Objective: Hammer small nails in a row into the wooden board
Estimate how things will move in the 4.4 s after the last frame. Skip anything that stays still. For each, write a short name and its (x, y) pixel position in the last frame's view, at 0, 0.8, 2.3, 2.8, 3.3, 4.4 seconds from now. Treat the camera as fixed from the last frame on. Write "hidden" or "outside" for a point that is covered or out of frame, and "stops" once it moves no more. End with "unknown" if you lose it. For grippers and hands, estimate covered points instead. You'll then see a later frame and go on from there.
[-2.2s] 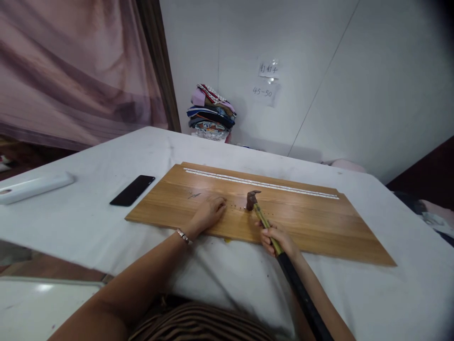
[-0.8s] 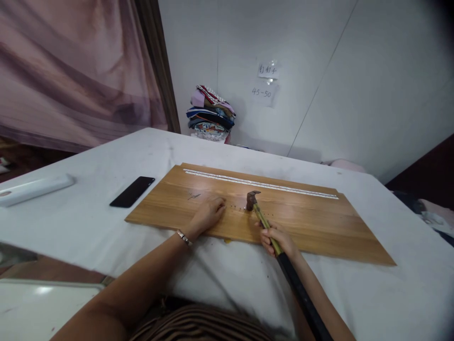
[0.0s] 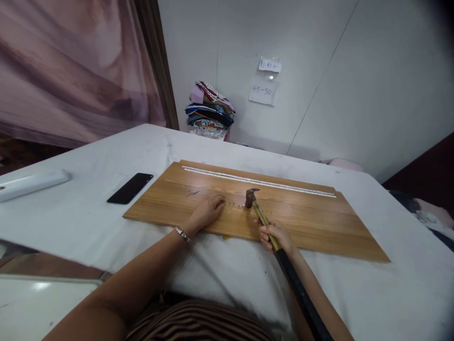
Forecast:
claw hammer with yellow and black handle: (281, 255) (283, 256) hidden (271, 233) hidden (281, 257)

